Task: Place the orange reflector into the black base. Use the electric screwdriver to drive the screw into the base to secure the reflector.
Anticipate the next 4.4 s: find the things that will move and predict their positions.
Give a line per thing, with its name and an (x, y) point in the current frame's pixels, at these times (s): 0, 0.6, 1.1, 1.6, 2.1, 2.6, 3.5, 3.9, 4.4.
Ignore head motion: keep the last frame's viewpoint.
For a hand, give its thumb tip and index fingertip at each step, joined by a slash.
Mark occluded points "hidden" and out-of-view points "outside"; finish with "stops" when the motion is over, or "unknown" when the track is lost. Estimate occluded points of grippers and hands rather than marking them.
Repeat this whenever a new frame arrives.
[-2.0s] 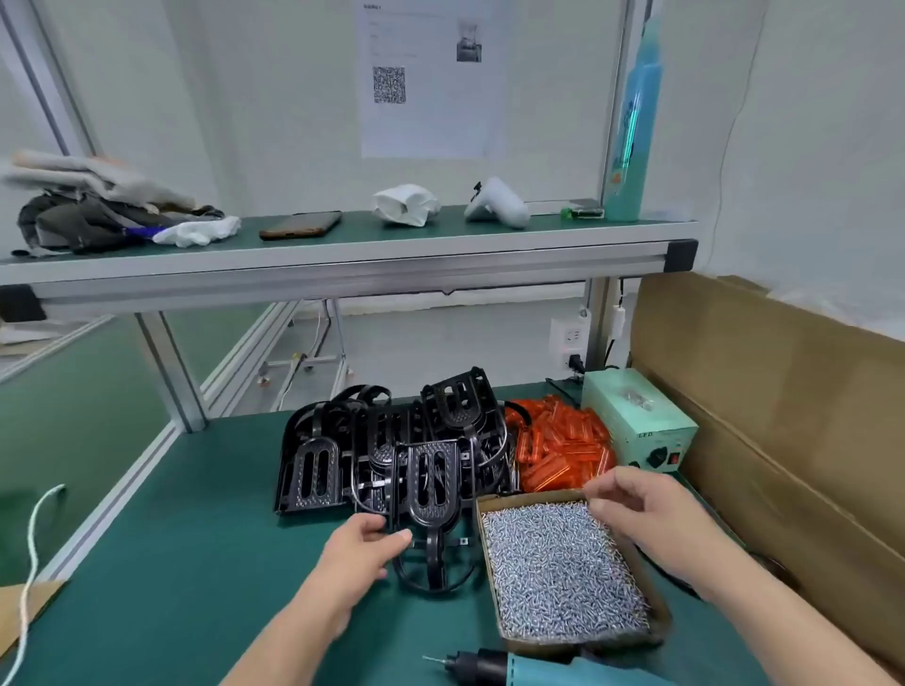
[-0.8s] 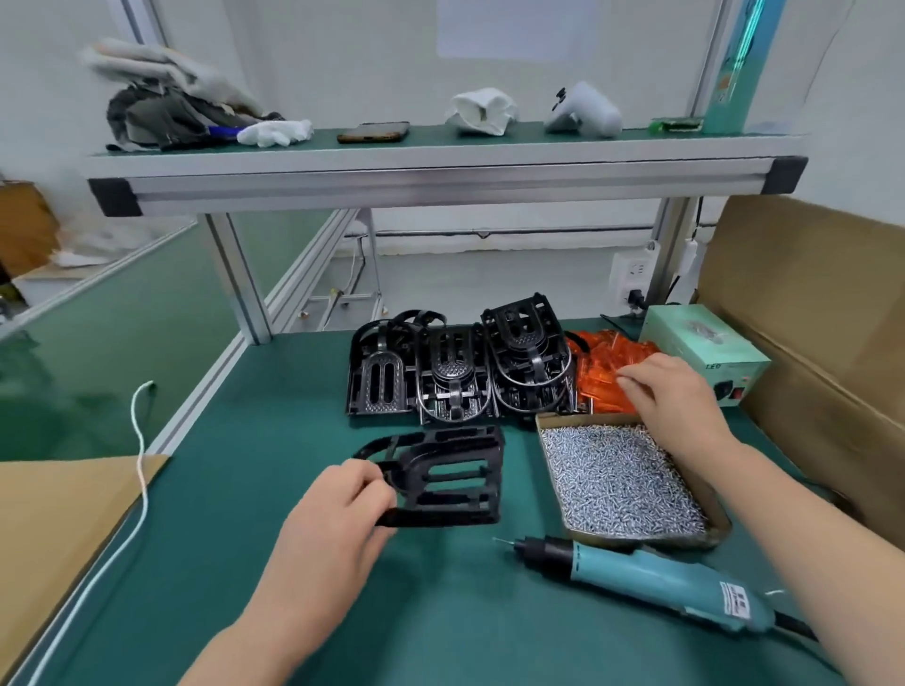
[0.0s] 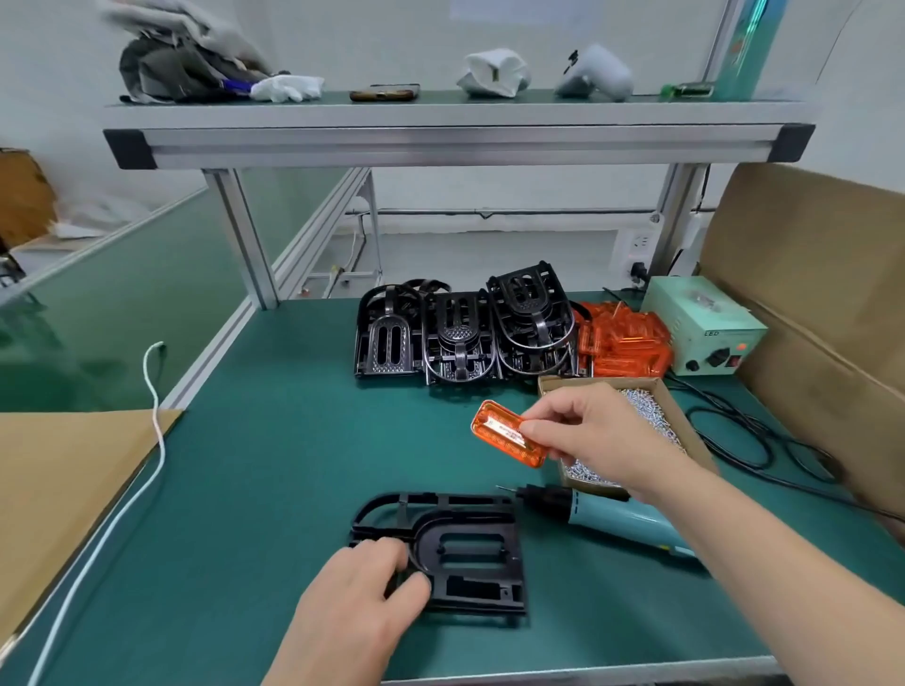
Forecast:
black plastic base: (441, 554) (447, 554) (449, 558) (459, 545) stops
orange reflector: (509, 433) (478, 537) (475, 546) (489, 550) stops
teal electric screwdriver: (633, 521) (633, 521) (633, 521) (655, 525) (653, 527) (709, 539) (789, 478) (792, 425) (781, 393)
left hand: (433, 592)/(416, 584) (440, 592)/(414, 588) (475, 604)/(440, 545) (492, 621)/(469, 546) (497, 620)/(466, 561) (607, 528)/(608, 486) (714, 439)/(690, 426) (602, 435)/(592, 431) (581, 413)/(600, 415)
right hand: (526, 428)/(521, 433) (489, 509)/(476, 508) (480, 516)/(472, 517) (552, 497)/(551, 496) (603, 503)/(599, 498) (665, 526)/(658, 512) (773, 433)/(731, 423) (761, 382)/(768, 389) (760, 346)/(765, 358)

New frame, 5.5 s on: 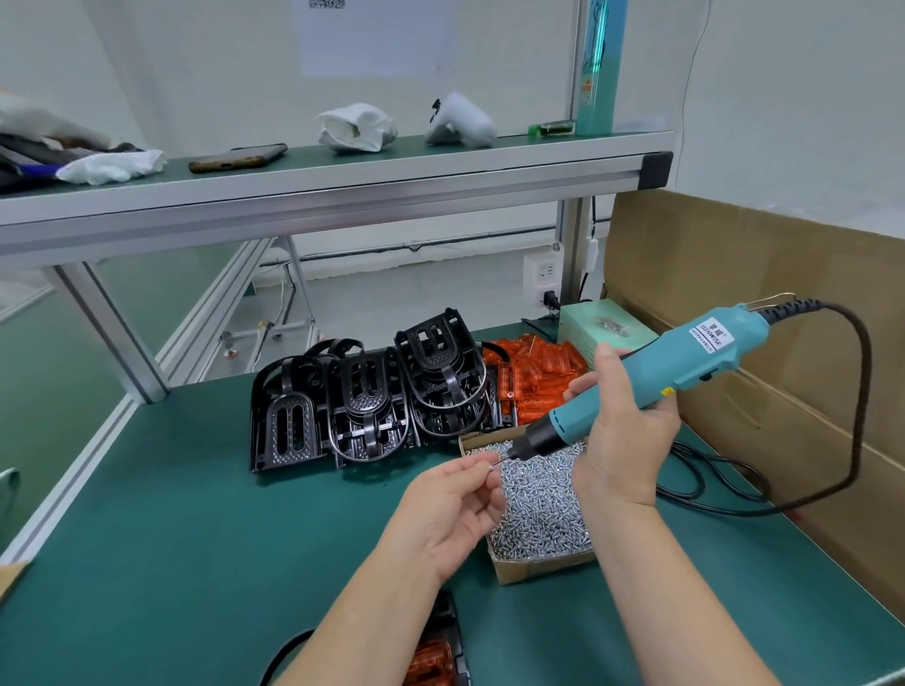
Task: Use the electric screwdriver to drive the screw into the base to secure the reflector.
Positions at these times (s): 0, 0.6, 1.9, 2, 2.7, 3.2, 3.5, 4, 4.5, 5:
black plastic base: (431, 636) (431, 636) (431, 636) (431, 636) (431, 636) (431, 636) (431, 636) (414, 677) stops
teal electric screwdriver: (648, 378) (631, 377) (478, 453) (469, 457) (372, 484) (362, 491) (386, 491) (408, 479) (551, 355) (597, 347)
small silver screw: (499, 461) (490, 463) (437, 654) (435, 654) (428, 657) (431, 658) (433, 658) (466, 645) stops
left hand: (494, 473)/(505, 460) (479, 471)/(482, 456) outside/(391, 570) outside/(391, 570) outside/(396, 573) outside/(398, 574) outside/(396, 571) outside/(412, 566) (459, 518)/(462, 502) (515, 505)/(519, 508)
right hand: (599, 347)/(608, 355) (587, 344)/(597, 354) (419, 475)/(429, 487) (411, 478)/(421, 489) (325, 537)/(346, 527) (322, 544)/(343, 536) (339, 545)/(378, 548) (361, 541)/(364, 537) (489, 356)/(503, 368) (545, 345)/(559, 361)

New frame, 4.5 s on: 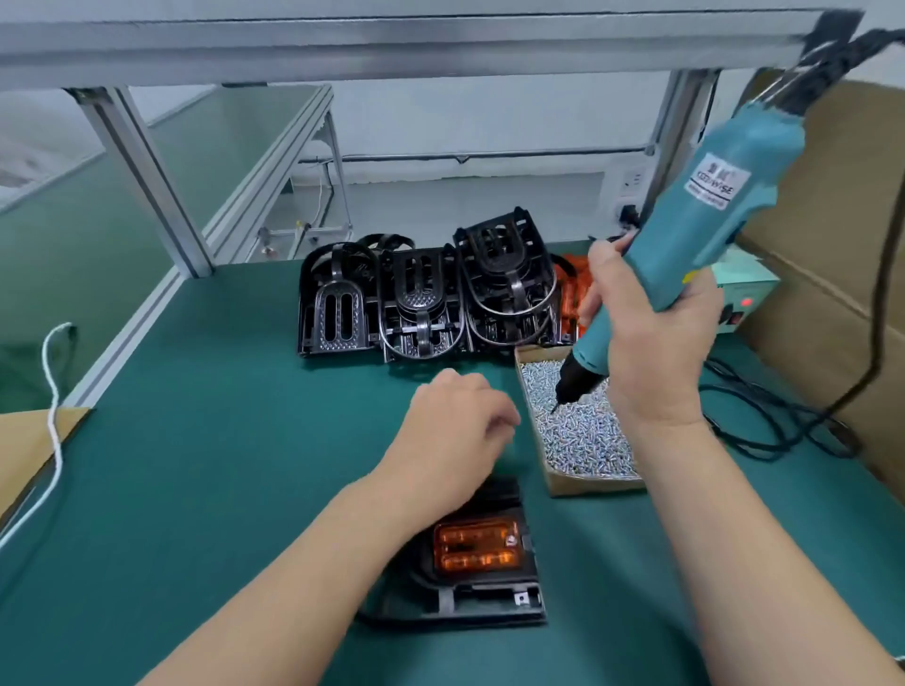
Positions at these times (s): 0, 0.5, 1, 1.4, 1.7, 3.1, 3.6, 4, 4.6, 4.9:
teal electric screwdriver: (679, 248) (727, 250) (736, 251) (744, 231) (693, 227) (497, 319) (444, 348) (429, 359) (424, 363) (385, 386)
small silver screw: hidden hidden hidden (546, 386) (527, 379) (433, 516) hidden hidden hidden hidden
left hand: (520, 423)/(522, 409) (573, 421)/(577, 425) (566, 416)/(577, 421) (530, 396)/(543, 382) (510, 403)/(517, 359) (414, 627)/(397, 460) (429, 640)/(397, 466) stops
right hand: (596, 243)/(610, 261) (657, 243)/(670, 265) (665, 240)/(676, 260) (670, 216)/(679, 240) (617, 211)/(623, 238) (429, 325)/(444, 340) (385, 369)/(405, 385) (371, 384)/(392, 397) (365, 399)/(385, 408) (331, 432)/(357, 439)

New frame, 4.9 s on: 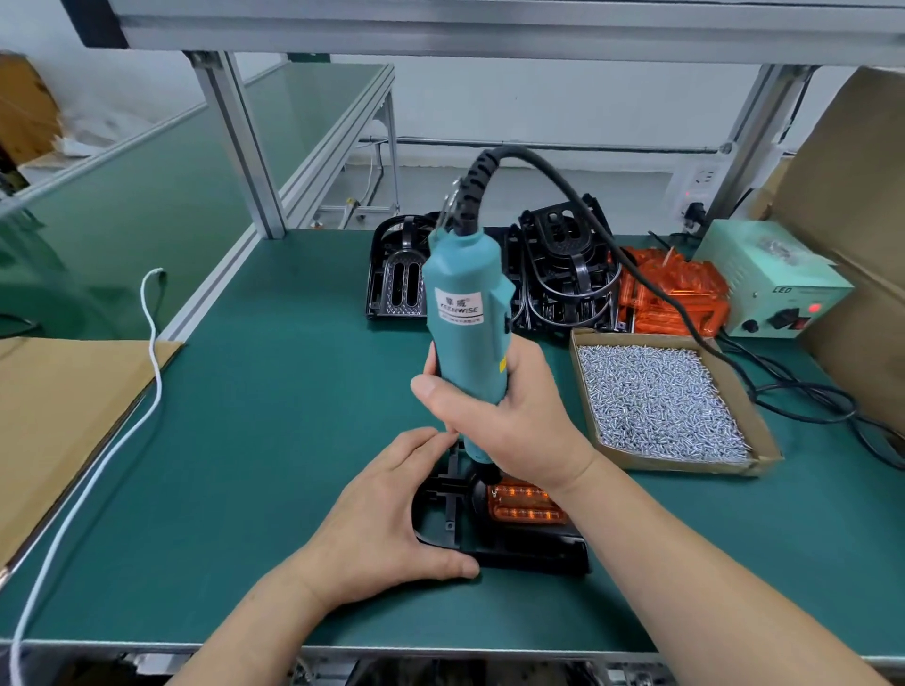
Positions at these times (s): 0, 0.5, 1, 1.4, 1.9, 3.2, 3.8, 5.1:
black plastic base: (495, 509) (495, 509) (495, 509) (497, 505) (494, 473) hidden hidden (289, 266)
orange reflector: (527, 502) (527, 502) (527, 502) (529, 501) (517, 465) hidden hidden (307, 255)
teal electric screwdriver: (470, 339) (466, 348) (467, 347) (576, 288) (782, 421) hidden hidden (726, 488)
small silver screw: hidden hidden hidden (561, 500) (544, 459) hidden hidden hidden
black plastic base: (404, 270) (404, 270) (404, 270) (404, 270) (404, 270) (404, 270) (404, 270) (355, 281)
left hand: (484, 571)/(464, 422) (485, 570)/(469, 425) (485, 571)/(470, 426) (479, 577)/(461, 429) (479, 545)/(435, 408) unknown
right hand: (420, 375)/(439, 385) (418, 384)/(437, 392) (424, 388)/(455, 398) (488, 321)/(491, 323) (788, 381)/(749, 400) unknown

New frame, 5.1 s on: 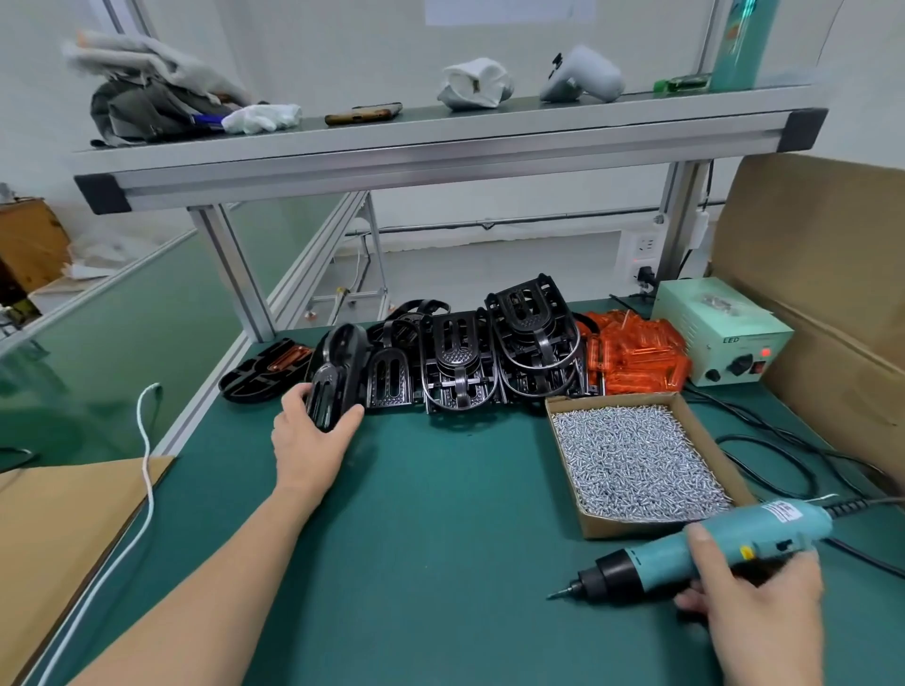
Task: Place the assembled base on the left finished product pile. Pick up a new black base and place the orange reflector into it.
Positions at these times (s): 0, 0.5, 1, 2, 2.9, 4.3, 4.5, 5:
teal electric screwdriver: (707, 547) (708, 548) (695, 562) stops
black plastic base: (337, 378) (333, 413) (452, 499) (498, 548) (496, 506) (472, 590) (469, 595) (459, 606)
left hand: (361, 408)/(312, 386) (348, 434)/(321, 414) (402, 457)/(441, 464) (445, 465)/(500, 516) (420, 460)/(366, 402) (449, 642)/(435, 529) unknown
right hand: (686, 530)/(736, 533) (678, 539)/(801, 506) (682, 555)/(664, 511) (597, 501)/(610, 450) (540, 456)/(521, 430) (620, 363)/(635, 341) (585, 371)/(599, 347) (612, 345)/(615, 342)

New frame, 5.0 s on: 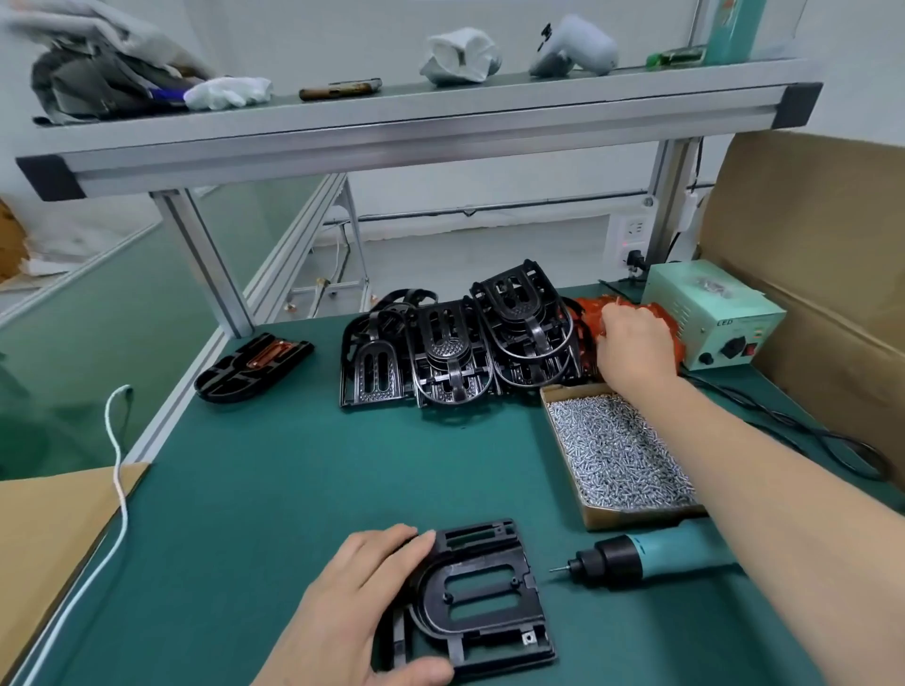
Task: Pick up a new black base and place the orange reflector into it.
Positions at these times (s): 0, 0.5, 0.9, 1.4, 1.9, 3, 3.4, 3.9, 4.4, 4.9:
black plastic base: (468, 612) (466, 625) (455, 630) stops
orange reflector: hidden (515, 393) (477, 409) (465, 411) (466, 435) (466, 551) (483, 585) (484, 597) (487, 608) (489, 607)
right hand: (606, 331)/(609, 328) (544, 391)/(548, 389) (516, 406)/(510, 399) (490, 455)/(498, 443) (496, 488)/(481, 469) (481, 516)/(477, 510) (495, 551)/(510, 562) (492, 565)/(513, 571) (487, 564)/(505, 567) (532, 528)/(534, 539)

